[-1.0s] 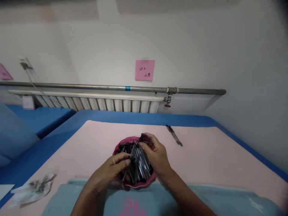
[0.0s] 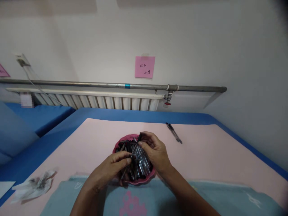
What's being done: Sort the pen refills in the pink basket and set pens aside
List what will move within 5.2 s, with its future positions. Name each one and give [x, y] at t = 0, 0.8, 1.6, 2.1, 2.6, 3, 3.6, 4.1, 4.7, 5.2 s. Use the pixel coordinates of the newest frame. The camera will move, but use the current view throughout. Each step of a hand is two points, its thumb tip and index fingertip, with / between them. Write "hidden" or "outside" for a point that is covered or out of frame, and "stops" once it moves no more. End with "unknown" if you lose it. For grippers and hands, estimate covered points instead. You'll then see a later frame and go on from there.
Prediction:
clear pen with black grip: [131, 157] [134, 154] [135, 153] [129, 146] [126, 143] [128, 145] [124, 144] stops
left hand: [132, 159]/[136, 156] [138, 153]/[140, 154] [138, 152]/[139, 157] [132, 147]/[133, 148] [129, 145]/[130, 148] [131, 148]/[132, 148] [130, 146]/[129, 144] [130, 145]/[130, 142] stops
right hand: [140, 142]/[140, 134] [139, 141]/[140, 135] [138, 142]/[137, 142] [149, 142]/[146, 140] [155, 159]/[152, 163] [155, 163]/[151, 164] [150, 153]/[148, 156] [142, 154]/[141, 153] stops

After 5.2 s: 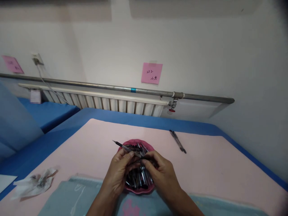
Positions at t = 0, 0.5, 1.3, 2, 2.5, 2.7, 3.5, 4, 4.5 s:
clear pen with black grip: [127, 149] [128, 150] [127, 149] [117, 143] [108, 140] [109, 141] [113, 141] [126, 147] [133, 148]
left hand: [136, 151]/[136, 148] [136, 151]/[135, 150] [136, 151]/[135, 152] [125, 147]/[125, 148] [112, 145]/[114, 144] [114, 143]/[115, 145] [116, 141]/[118, 147] [133, 150]/[130, 153] [133, 149]/[131, 159]
right hand: [145, 159]/[142, 159] [143, 160]/[141, 160] [143, 162]/[140, 163] [144, 159]/[142, 156] [146, 158]/[142, 161] [136, 167]/[131, 168] [131, 163]/[129, 166] [137, 155]/[132, 153] [144, 144]/[142, 144]

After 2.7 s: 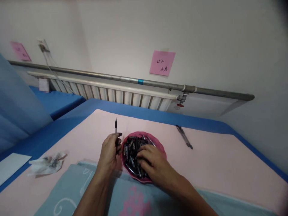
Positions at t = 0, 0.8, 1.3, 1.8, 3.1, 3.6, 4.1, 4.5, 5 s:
clear pen with black grip: [116, 131] [120, 132] [133, 138] [140, 139] [145, 144] stops
left hand: [121, 133]/[122, 135] [123, 132]/[125, 137] [140, 142]/[137, 144] [141, 140]/[138, 150] [147, 147]/[148, 153] [143, 145]/[145, 151] [145, 146]/[145, 154] [145, 146]/[145, 154] [143, 146]/[145, 151]
right hand: [142, 158]/[137, 159] [137, 154]/[134, 156] [144, 146]/[139, 145] [151, 137]/[149, 136] [151, 135]/[151, 136] [150, 135]/[149, 133] [152, 135]/[151, 135] stops

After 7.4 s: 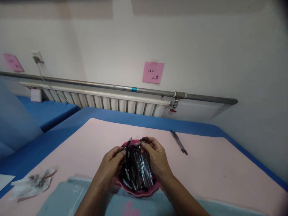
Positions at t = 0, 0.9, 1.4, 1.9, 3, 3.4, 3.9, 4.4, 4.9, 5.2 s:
clear pen with black grip: [126, 148] [133, 152] [133, 153] [132, 148] [175, 139] [172, 140] [175, 143] stops
clear and black pen cap: [139, 143] [147, 139] [140, 145] [133, 140] [171, 134] [169, 135] stops
left hand: [128, 150]/[126, 154] [134, 155]/[132, 159] [132, 150]/[132, 158] unknown
right hand: [142, 142]/[143, 139] [147, 140]/[147, 139] [138, 148]/[139, 146] [132, 160]/[131, 154] [178, 142]/[177, 142] [170, 141]/[168, 142] [146, 165]/[145, 165] [147, 164]/[143, 159] [147, 164]/[143, 160] [148, 163]/[143, 157]

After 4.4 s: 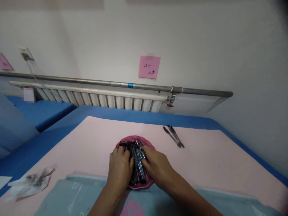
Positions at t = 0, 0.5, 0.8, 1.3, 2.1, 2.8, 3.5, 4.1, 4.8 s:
thin black pen refill: hidden hidden [128, 141] [114, 140] [117, 141] [118, 141] [126, 144] [125, 147] [125, 148]
clear pen barrel: hidden hidden hidden [138, 155] [134, 156] [133, 155] [132, 151] [128, 151] [126, 153]
left hand: [130, 155]/[130, 157] [130, 155]/[129, 156] [128, 149]/[128, 152] [122, 141]/[118, 143] [124, 142]/[122, 145] [124, 143]/[122, 145] [131, 148]/[131, 148] [127, 145]/[127, 145] [125, 144]/[124, 145]
right hand: [145, 158]/[141, 154] [145, 158]/[141, 155] [146, 157]/[141, 152] [141, 159]/[133, 156] [141, 161]/[134, 159] [141, 161]/[134, 158] [140, 159]/[134, 155] [150, 148]/[147, 148] [153, 172]/[154, 179]

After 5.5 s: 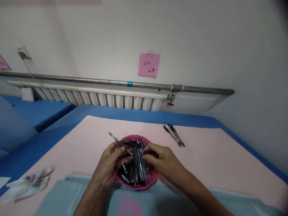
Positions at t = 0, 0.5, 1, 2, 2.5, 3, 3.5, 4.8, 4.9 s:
thin black pen refill: [120, 143] [121, 145] [122, 146] [123, 145] [124, 143] [114, 140] [113, 140] [129, 148] [131, 149]
clear pen barrel: [123, 146] [125, 148] [126, 148] [126, 148] [127, 147] [116, 145] [112, 145] [127, 150] [129, 151]
left hand: [127, 146]/[125, 144] [130, 147]/[128, 145] [133, 147]/[130, 146] [131, 147]/[129, 146] [132, 149]/[129, 148] [119, 143]/[119, 141] [117, 145]/[118, 142] [131, 147]/[130, 156] [133, 149]/[132, 157]
right hand: [145, 158]/[143, 159] [140, 155]/[139, 152] [141, 154]/[137, 153] [138, 158]/[137, 159] [137, 160]/[138, 165] [134, 166]/[131, 167] [130, 167]/[125, 166] [145, 130]/[143, 130] [145, 130]/[145, 130]

